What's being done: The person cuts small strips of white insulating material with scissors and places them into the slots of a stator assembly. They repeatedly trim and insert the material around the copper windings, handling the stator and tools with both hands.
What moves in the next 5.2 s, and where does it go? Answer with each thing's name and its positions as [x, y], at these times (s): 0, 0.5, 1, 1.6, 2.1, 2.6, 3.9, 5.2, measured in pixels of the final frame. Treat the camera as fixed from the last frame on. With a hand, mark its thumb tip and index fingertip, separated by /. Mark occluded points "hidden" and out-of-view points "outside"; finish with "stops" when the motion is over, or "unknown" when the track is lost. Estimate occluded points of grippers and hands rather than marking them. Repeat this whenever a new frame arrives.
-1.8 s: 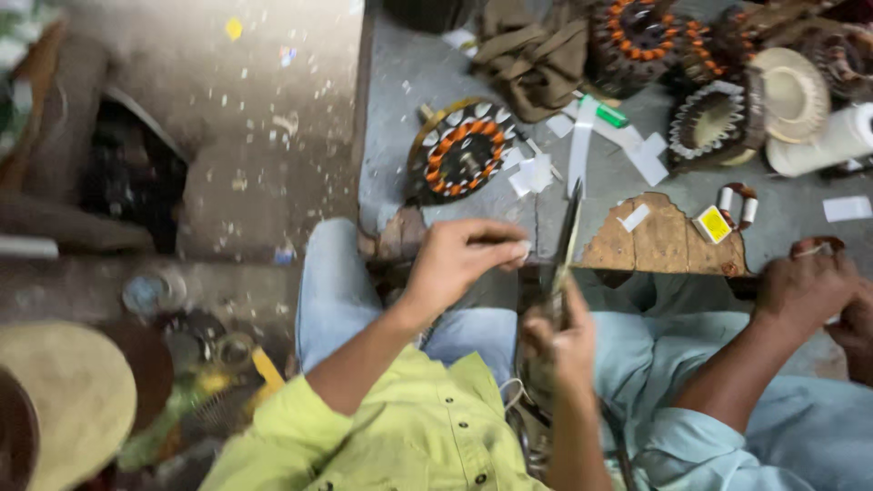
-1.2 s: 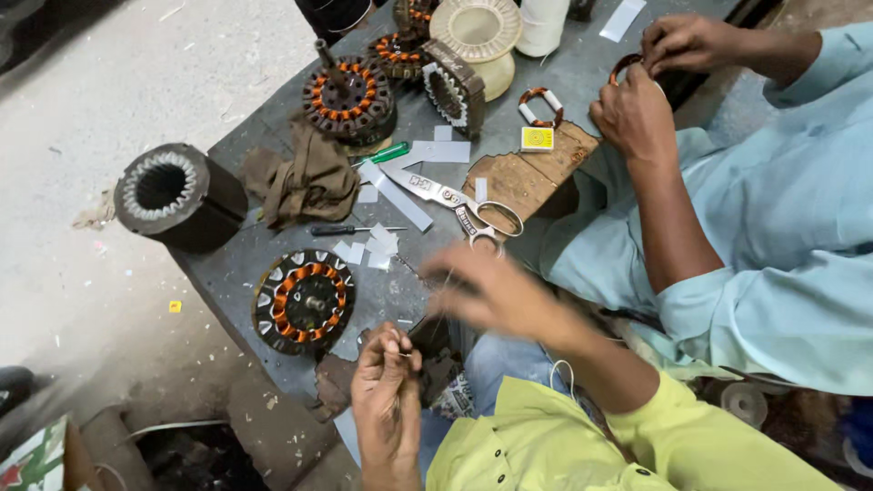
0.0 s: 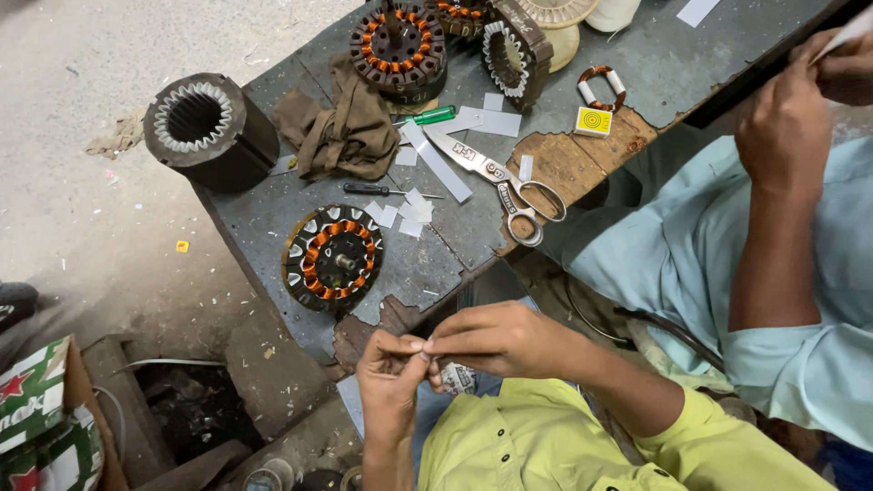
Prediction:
small white insulation piece: [427, 349] [474, 298] [455, 273] [307, 255] [314, 256] [308, 260] [419, 257] [450, 299]
left hand: [425, 350]/[415, 350] [329, 299]/[272, 291] [336, 274]/[303, 252] [311, 271]/[311, 248] [317, 273]/[316, 251] [302, 279]/[303, 253] [424, 297]/[395, 272] [443, 308]/[440, 295]
right hand: [455, 366]/[433, 348] [490, 307]/[485, 288] [466, 275]/[462, 257] [321, 255]/[312, 242] [325, 263]/[314, 238] [327, 265]/[316, 249] [426, 253]/[420, 235] [544, 209]/[534, 155]

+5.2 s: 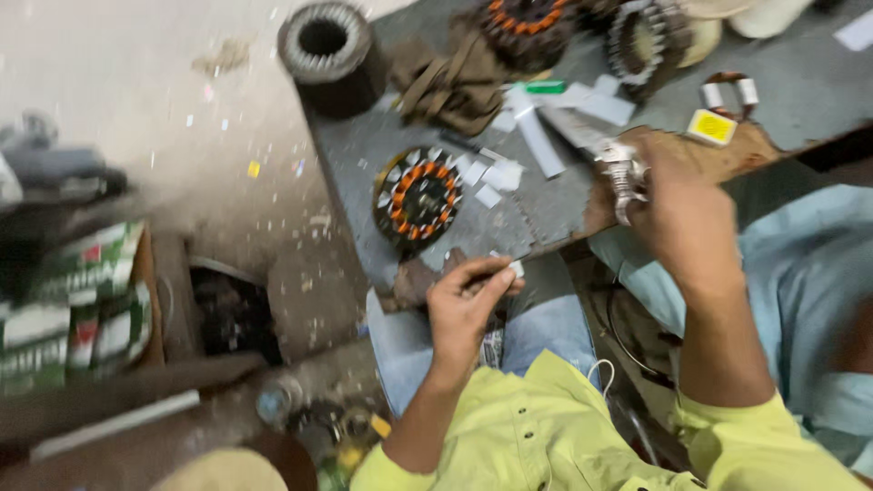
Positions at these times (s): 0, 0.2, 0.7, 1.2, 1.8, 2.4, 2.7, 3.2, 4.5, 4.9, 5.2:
large steel scissors: [607, 153] [642, 183] [554, 294] [551, 279] [573, 249] [584, 146] stops
small white insulation piece: [516, 270] [516, 254] [518, 232] [516, 231] [518, 229] [515, 266] [556, 296] [523, 266] [509, 288] [507, 294] [547, 261]
left hand: [507, 276]/[506, 263] [505, 262]/[505, 245] [521, 234]/[517, 213] [520, 236]/[516, 210] [518, 237]/[517, 217] [515, 271]/[511, 263] [550, 305]/[547, 289] [514, 267]/[512, 257] [503, 291]/[499, 290] [499, 300]/[502, 292] [402, 231]/[365, 223]
right hand: [634, 205]/[641, 148] [624, 241]/[653, 192] [555, 329]/[543, 309] [545, 332]/[545, 268] [559, 308]/[572, 245] [604, 193]/[603, 161] [546, 279]/[535, 281] [537, 270]/[534, 255] [523, 293]/[512, 278] [522, 298]/[510, 283] [556, 264]/[555, 248]

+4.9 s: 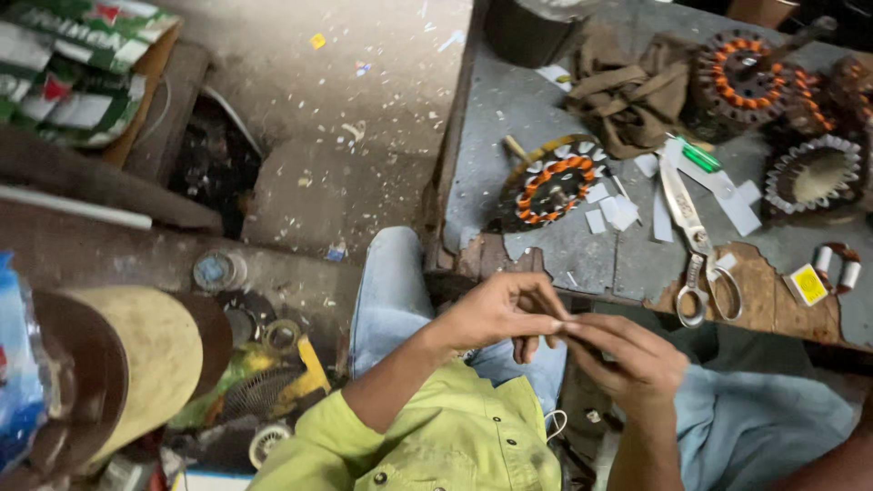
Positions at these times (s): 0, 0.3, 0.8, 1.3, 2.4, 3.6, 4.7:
large steel scissors: [696, 237] [696, 237] [696, 237] [696, 237] [696, 237] [696, 237] [710, 291]
small white insulation piece: [565, 325] [611, 317] [572, 256] [545, 166] [537, 168] [574, 312] [586, 299]
left hand: [555, 326]/[559, 320] [512, 211]/[483, 181] [523, 179]/[532, 158] [521, 184]/[535, 164] [513, 184]/[524, 156] [555, 323]/[564, 295] [574, 300]/[583, 285]
right hand: [573, 335]/[577, 319] [615, 324]/[629, 311] [578, 262]/[588, 247] [554, 171]/[564, 158] [553, 181]/[565, 167] [587, 322]/[600, 314] [668, 321]/[723, 297]

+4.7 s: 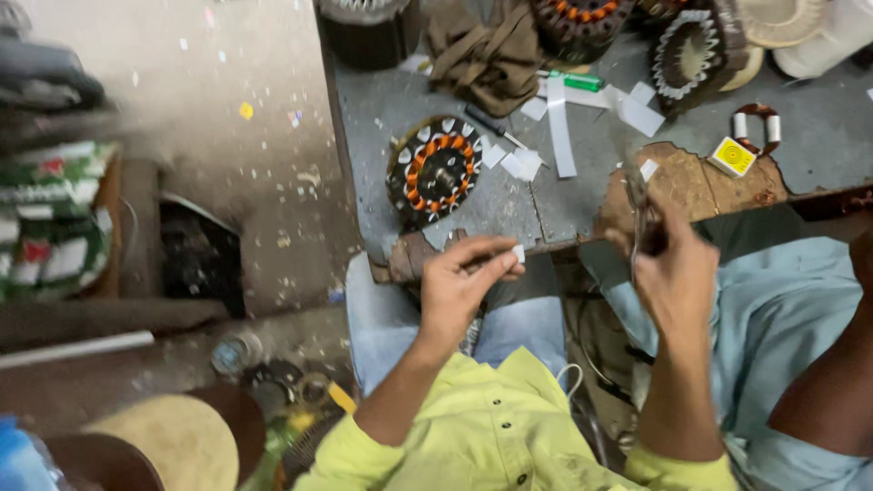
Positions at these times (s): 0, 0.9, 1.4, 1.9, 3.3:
large steel scissors: [637, 198] [541, 281] [546, 277] [607, 161] [602, 161]
small white insulation piece: [518, 254] [524, 229] [522, 230] [517, 269] [513, 271]
left hand: [508, 260]/[512, 242] [528, 233]/[528, 204] [527, 236]/[525, 210] [509, 264]/[514, 260] [502, 272]/[503, 264]
right hand: [614, 241]/[651, 198] [527, 340]/[530, 277] [520, 326]/[534, 272] [587, 218]/[622, 154] [524, 282]/[523, 263]

